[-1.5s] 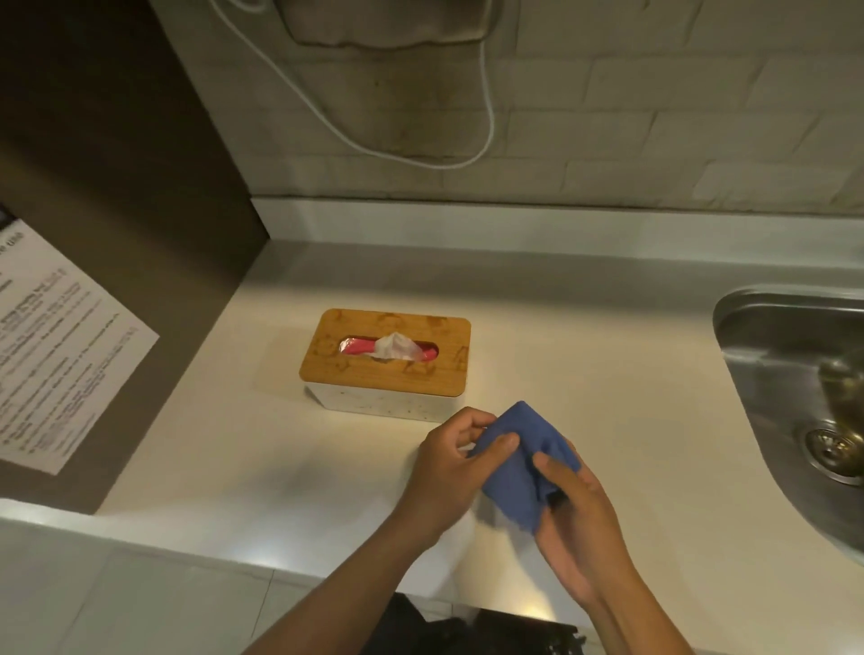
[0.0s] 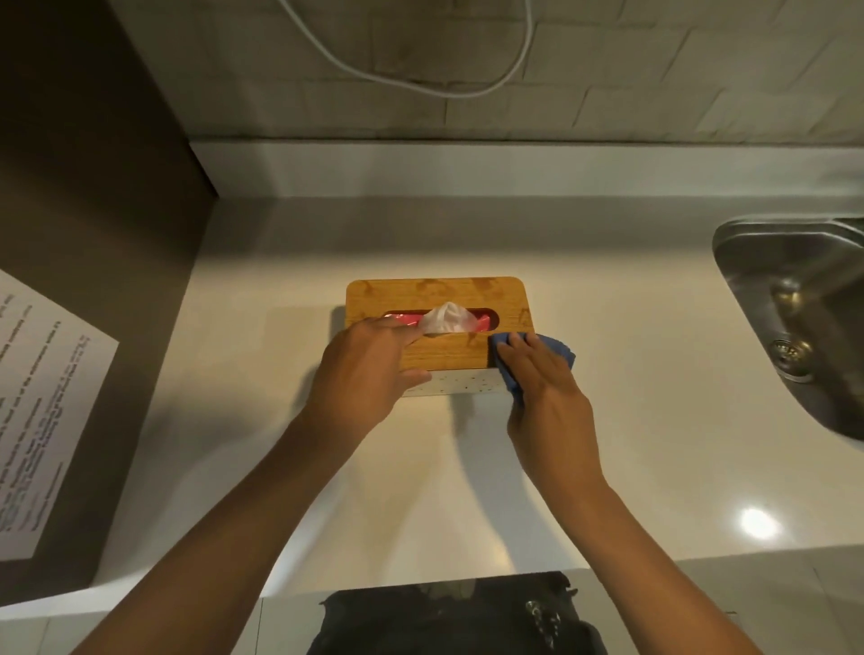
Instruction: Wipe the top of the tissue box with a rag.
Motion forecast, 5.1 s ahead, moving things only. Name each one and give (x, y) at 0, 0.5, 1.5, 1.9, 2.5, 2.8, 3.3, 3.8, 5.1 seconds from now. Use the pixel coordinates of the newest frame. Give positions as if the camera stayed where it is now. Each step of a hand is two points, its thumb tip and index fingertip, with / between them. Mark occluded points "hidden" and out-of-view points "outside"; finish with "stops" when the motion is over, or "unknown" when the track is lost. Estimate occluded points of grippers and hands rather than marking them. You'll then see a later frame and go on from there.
blue rag: (532, 361) (523, 359) (520, 357) (518, 354) (520, 363) (500, 359) (504, 358) (476, 370) (479, 373)
left hand: (436, 362)/(430, 308) (437, 362)/(430, 307) (436, 367)/(424, 310) (436, 368)/(425, 311) (435, 367)/(426, 312) (434, 368)/(425, 311) (382, 397)/(352, 271) (387, 386)/(368, 278) (389, 382)/(365, 281)
right hand: (517, 395)/(509, 348) (530, 382)/(519, 342) (493, 393)/(486, 345) (486, 389)/(482, 342) (504, 402)/(491, 354) (480, 395)/(469, 349) (483, 393)/(472, 345) (462, 415)/(446, 365) (456, 418)/(449, 369)

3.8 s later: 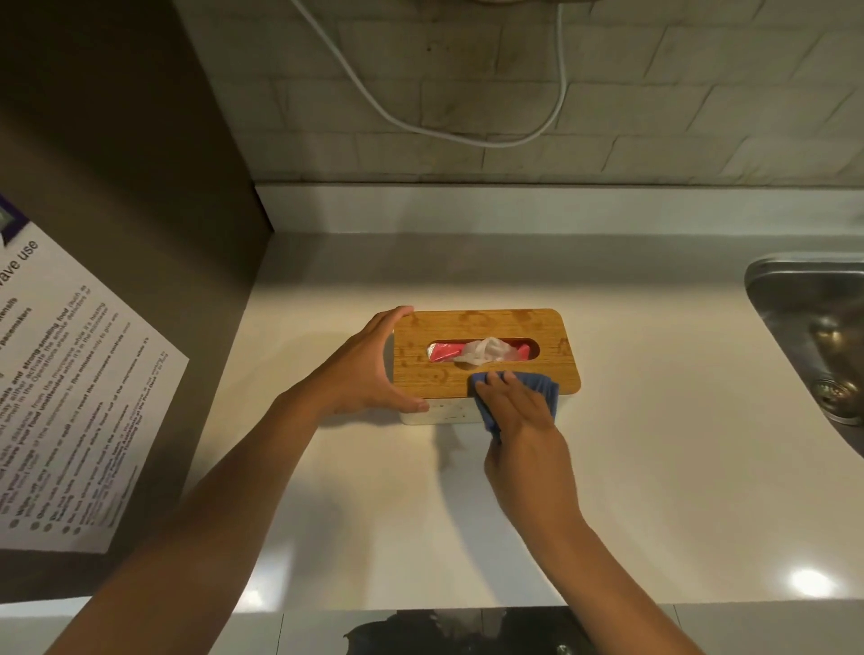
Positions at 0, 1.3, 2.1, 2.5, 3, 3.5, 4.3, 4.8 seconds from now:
blue rag: (516, 394) (519, 398) (506, 383) (484, 383) (498, 386) (473, 376) (446, 372) (437, 386)
right hand: (501, 438)/(487, 389) (495, 441)/(490, 393) (489, 431)/(480, 381) (467, 432)/(454, 382) (489, 432)/(470, 383) (460, 429)/(442, 381) (435, 427)/(415, 381) (436, 446)/(409, 397)

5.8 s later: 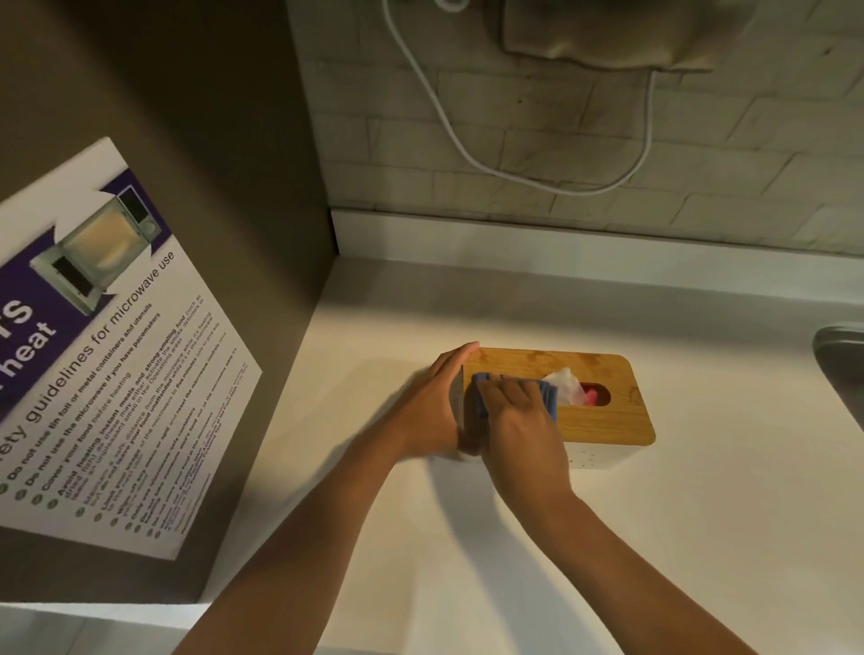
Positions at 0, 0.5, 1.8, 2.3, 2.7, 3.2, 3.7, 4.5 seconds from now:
blue rag: (517, 394) (506, 381) (497, 384) (533, 422) (680, 450) (649, 435) (641, 401) (613, 370)
left hand: (490, 447)/(476, 345) (495, 422)/(467, 353) (465, 431)/(461, 353) (502, 459)/(477, 352) (542, 443)/(495, 336) (537, 448)/(500, 343) (532, 451)/(505, 343) (553, 446)/(506, 346)
right hand: (495, 442)/(488, 397) (473, 410)/(474, 394) (466, 417)/(466, 401) (544, 437)/(508, 413) (684, 469)/(673, 418) (616, 476)/(612, 424) (643, 416)/(636, 391) (622, 386)/(610, 364)

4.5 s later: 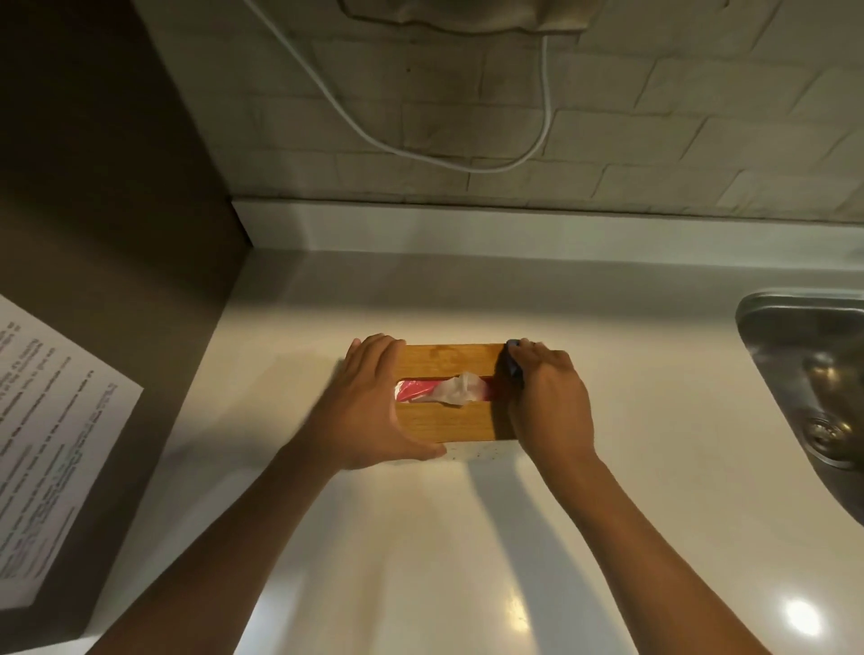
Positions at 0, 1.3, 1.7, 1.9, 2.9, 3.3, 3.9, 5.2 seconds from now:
blue rag: (513, 362) (510, 358) (514, 354) (514, 354) (470, 348) (469, 352) (444, 352) (384, 372)
left hand: (446, 447)/(406, 342) (447, 445)/(408, 343) (478, 428)/(410, 335) (483, 426)/(402, 342) (474, 427)/(402, 338) (477, 423)/(396, 336) (401, 453)/(382, 356) (385, 406)/(395, 383)
right hand: (521, 379)/(510, 356) (480, 398)/(479, 365) (491, 377)/(479, 356) (483, 382)/(481, 352) (434, 368)/(432, 348) (435, 373)/(434, 355) (419, 365)/(404, 351) (370, 400)/(354, 400)

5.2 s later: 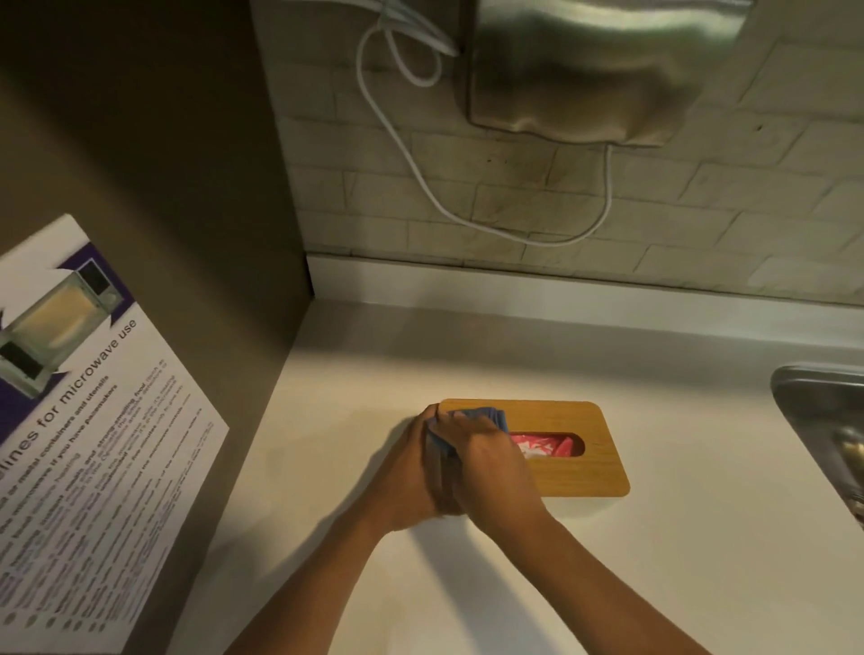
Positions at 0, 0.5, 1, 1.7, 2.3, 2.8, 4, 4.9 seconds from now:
blue rag: (470, 424) (466, 418) (468, 415) (551, 510) (519, 460) (494, 441) (519, 465) (572, 483)
left hand: (466, 458)/(475, 435) (473, 454)/(467, 434) (474, 479)/(461, 432) (488, 512)/(445, 393) (487, 511)/(451, 397) (468, 486)/(447, 401) (478, 509)/(447, 404) (475, 512)/(451, 408)
right hand: (457, 450)/(441, 450) (463, 430)/(445, 444) (458, 427)/(441, 434) (562, 527)/(535, 486) (485, 511)/(473, 467) (455, 480)/(451, 449) (482, 504)/(467, 479) (548, 519)/(526, 500)

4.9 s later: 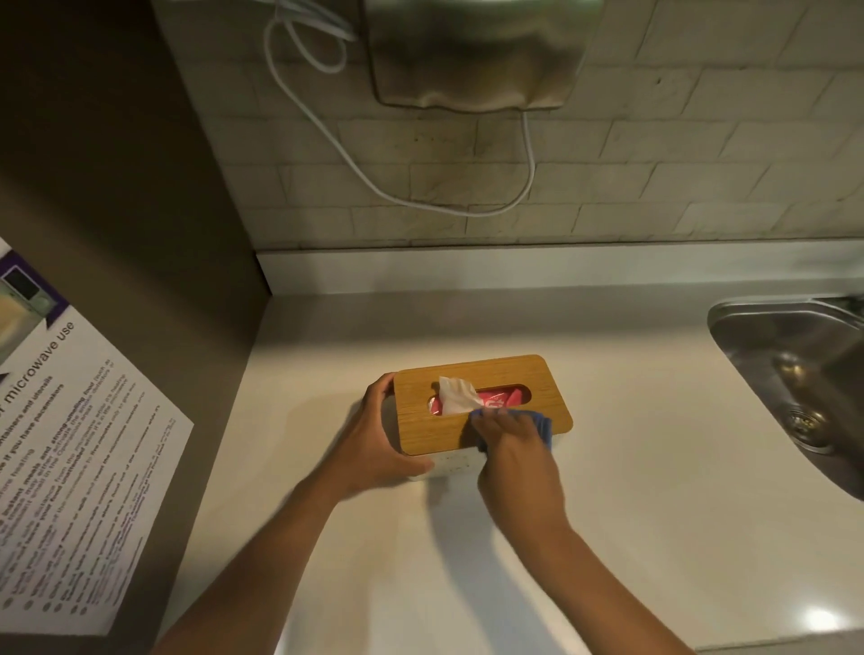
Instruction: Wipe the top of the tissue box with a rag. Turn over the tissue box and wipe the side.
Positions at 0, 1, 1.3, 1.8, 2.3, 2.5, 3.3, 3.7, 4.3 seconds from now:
white tissue box with wooden lid: (481, 412) (489, 430) (485, 434) (497, 423) (498, 414) (497, 412) (493, 402) (493, 401) (495, 409)
blue rag: (516, 425) (563, 426) (583, 414) (593, 440) (587, 433) (586, 430) (568, 411) stops
left hand: (435, 466)/(404, 376) (447, 464)/(423, 392) (438, 429)/(426, 403) (430, 405)/(433, 398) (438, 383)/(445, 390) (438, 380)/(442, 383) (433, 377)/(447, 380) (434, 378)/(446, 378) (435, 385)/(448, 386)
right hand: (498, 460)/(476, 447) (561, 441)/(547, 401) (587, 434)/(576, 383) (603, 464)/(595, 416) (594, 457)/(592, 410) (595, 457)/(590, 409) (550, 451)/(540, 401) (552, 448)/(542, 399) (581, 445)/(568, 399)

